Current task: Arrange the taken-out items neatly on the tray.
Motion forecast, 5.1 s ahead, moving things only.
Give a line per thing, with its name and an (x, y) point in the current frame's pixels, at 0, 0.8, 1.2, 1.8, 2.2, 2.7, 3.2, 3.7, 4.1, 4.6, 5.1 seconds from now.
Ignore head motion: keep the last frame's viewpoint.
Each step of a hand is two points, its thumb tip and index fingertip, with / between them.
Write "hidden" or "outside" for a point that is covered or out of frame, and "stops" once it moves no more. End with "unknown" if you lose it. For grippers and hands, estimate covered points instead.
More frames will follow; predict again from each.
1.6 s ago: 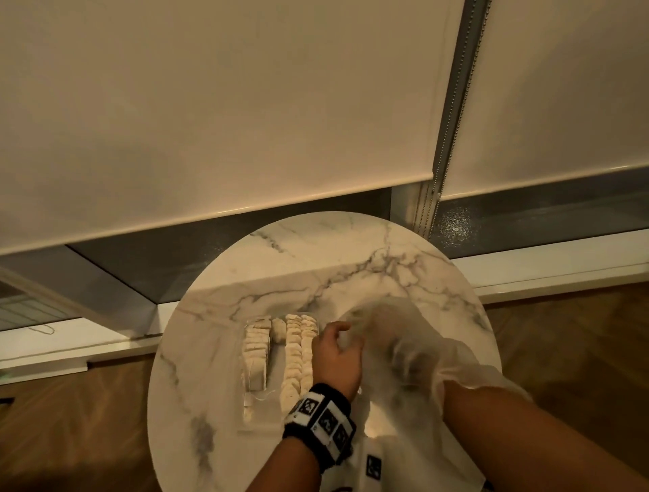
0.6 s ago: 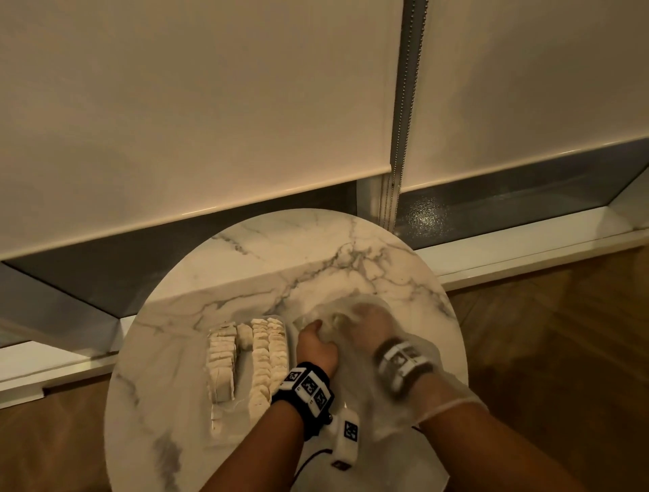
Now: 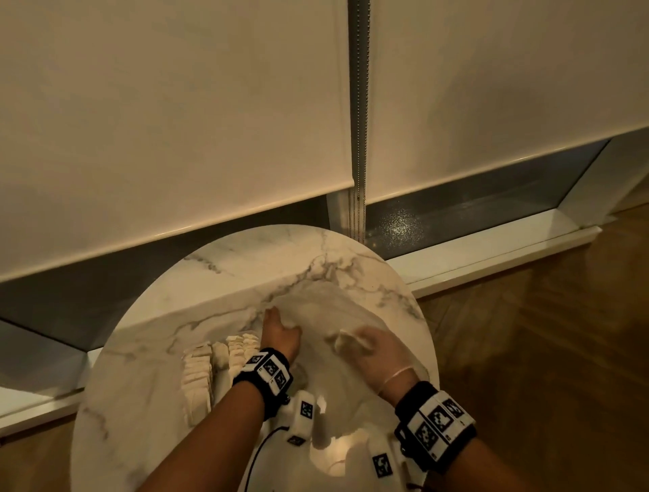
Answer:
translucent plastic bag: (330, 353) (340, 355) (341, 366) stops
bunch of white tea bags: (350, 342) (391, 408) (378, 395) (257, 431) (149, 474) outside outside (59, 490) (82, 466) (24, 469) (24, 469)
white tea bag: hidden hidden hidden hidden hidden (127, 468) (135, 447) (133, 438) (160, 437) stops
left hand: (297, 327)/(275, 309) (345, 359)/(345, 370) (347, 389)/(349, 388) (255, 382)/(291, 375) (192, 424)/(227, 412) (146, 457)/(170, 451) (129, 438)/(143, 440) (132, 451)/(128, 456) (145, 440)/(138, 426) (152, 445)/(146, 422) (173, 434)/(172, 426)
right hand: (335, 339)/(342, 351) (387, 405)/(385, 402) (370, 383)/(366, 377) (273, 419)/(269, 414) (177, 463)/(194, 428) (140, 465)/(141, 472) (146, 442)/(149, 444) (153, 430)/(160, 434) (184, 433)/(186, 420) (178, 426)/(180, 425) (182, 421)/(180, 422)

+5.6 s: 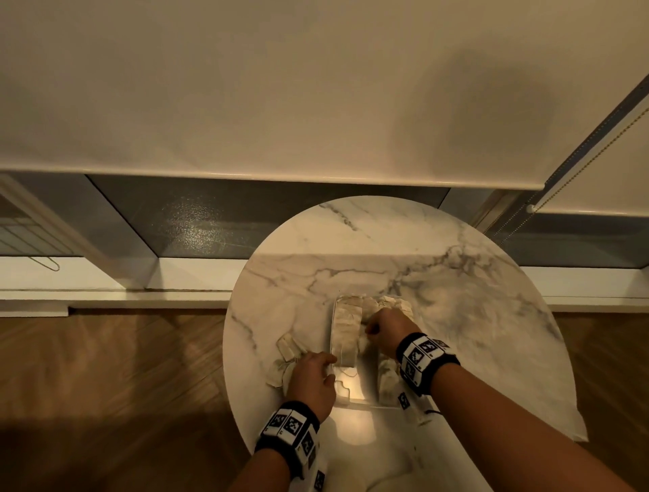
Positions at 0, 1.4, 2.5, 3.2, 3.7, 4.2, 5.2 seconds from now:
white tea bag: hidden hidden (323, 382) (338, 370) (346, 370) (375, 341) (413, 321)
left hand: (330, 373)/(337, 355) (294, 381)/(291, 359) (306, 378)/(309, 366) (338, 379)/(339, 371) (353, 372)/(351, 370) (348, 371)/(342, 357) (342, 349)/(350, 354)
right hand: (372, 333)/(367, 337) (396, 365)/(391, 358) (342, 379)/(341, 364) (344, 375)/(347, 364) (350, 364)/(349, 363) (385, 333)/(384, 328) (399, 328)/(400, 328)

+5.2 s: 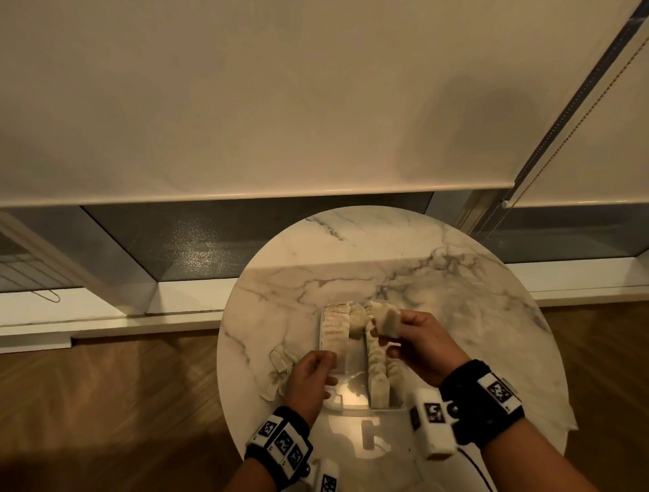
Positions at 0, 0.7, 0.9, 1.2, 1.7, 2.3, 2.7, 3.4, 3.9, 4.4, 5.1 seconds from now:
white tea bag: (386, 321) (361, 364) (361, 356) (357, 349) (356, 330) (354, 332) stops
white tea bag: hidden hidden hidden hidden hidden hidden hidden (271, 390) (298, 383) (312, 380) (344, 377)
left hand: (328, 355)/(336, 359) (357, 369)/(355, 363) (337, 375)/(331, 347) (345, 392)/(329, 352) (342, 394)/(329, 356) (301, 376)/(301, 371) (277, 400)/(277, 380) (270, 391)/(270, 379) (284, 382)/(294, 379) (310, 375)/(310, 371) (333, 379)/(335, 371)
right hand: (375, 328)/(377, 328) (368, 358)/(365, 358) (366, 353)/(362, 354) (364, 340)/(358, 342) (363, 317)/(355, 316) (361, 327)/(357, 329) (354, 342)/(350, 350) (344, 377)/(341, 374) (314, 376)/(313, 364) (314, 375)/(320, 368) (344, 360)/(343, 362)

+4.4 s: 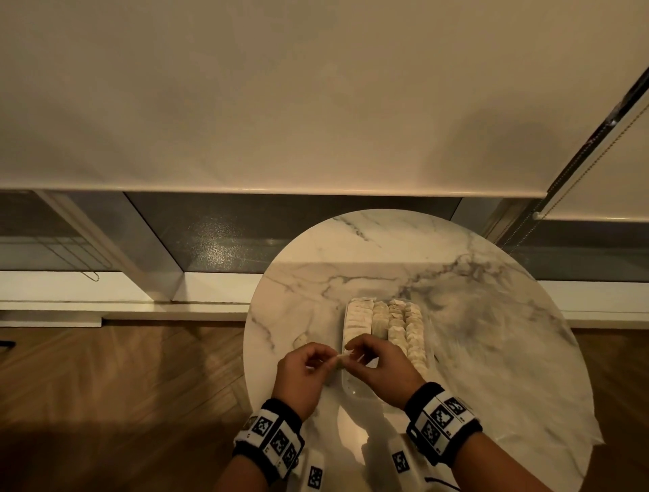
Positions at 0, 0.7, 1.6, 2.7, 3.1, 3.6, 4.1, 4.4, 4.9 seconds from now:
white tea bag: (339, 364) (369, 365) (381, 370) (379, 335) stops
white tea bag: hidden hidden hidden hidden hidden hidden hidden (317, 346) (353, 347)
left hand: (337, 360)/(337, 356) (358, 366)/(361, 359) (345, 386)/(342, 350) (346, 384)/(345, 348) (346, 384)/(344, 348) (341, 377)/(340, 359) (303, 348)/(315, 335) (305, 336)/(311, 335) (339, 343)/(347, 340)
right hand: (341, 360)/(346, 354) (369, 349)/(368, 351) (385, 363)/(381, 361) (385, 323)/(382, 323) (371, 346)/(371, 347) (378, 348)/(374, 344) (387, 360)/(382, 355) (390, 360)/(384, 355) (370, 346)/(368, 337)

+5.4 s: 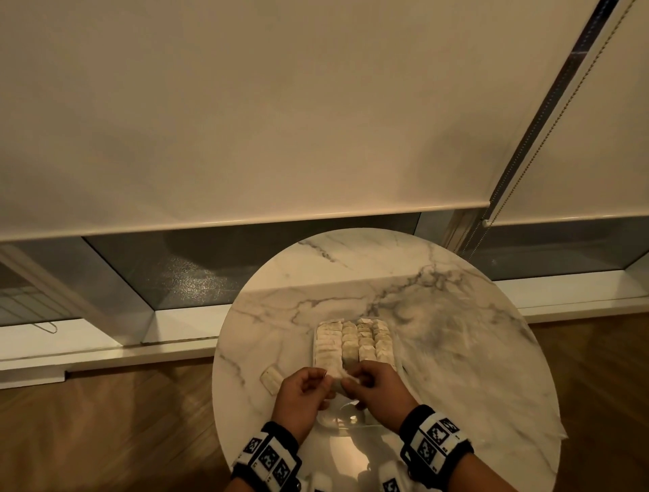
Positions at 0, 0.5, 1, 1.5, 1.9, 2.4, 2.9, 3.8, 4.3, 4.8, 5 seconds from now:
white tea bag: (338, 381) (371, 376) (386, 399) (402, 368) (396, 390) (382, 394) (386, 340) (349, 376) (351, 376) (352, 357) (351, 357)
left hand: (329, 381)/(328, 375) (360, 378)/(358, 371) (384, 405)/(384, 399) (374, 403)/(377, 398) (381, 384)/(382, 377) (378, 391)/(381, 391) (353, 406)/(354, 401) (330, 387)/(328, 382) (319, 403)/(323, 376) stops
right hand: (343, 382)/(344, 381) (366, 394)/(375, 402) (397, 392)/(397, 394) (417, 368)/(420, 371) (403, 397)/(407, 401) (386, 381)/(372, 380) (384, 347)/(382, 345) (352, 370)/(350, 371) (352, 371)/(349, 370) (357, 348)/(353, 353) (357, 344)/(351, 345)

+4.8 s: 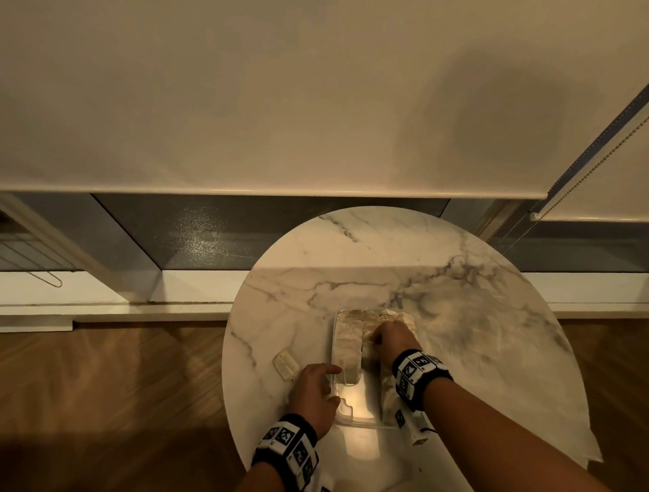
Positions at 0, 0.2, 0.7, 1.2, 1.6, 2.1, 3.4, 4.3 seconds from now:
white tea bag: hidden hidden hidden (317, 390) (317, 390) (320, 388) (418, 389) (392, 406)
left hand: (338, 399)/(344, 371) (336, 399)/(342, 371) (334, 398)/(340, 369) (284, 390)/(288, 383) (307, 394)/(310, 390) (326, 381)/(314, 393) (349, 408)/(350, 409) (389, 412)/(387, 411)
right hand: (379, 342)/(373, 346) (380, 338)/(372, 338) (366, 363)/(364, 369) (357, 412)/(362, 407) (362, 418)/(362, 416) (370, 420)/(364, 418) (423, 367)/(421, 367) (393, 395)/(393, 395)

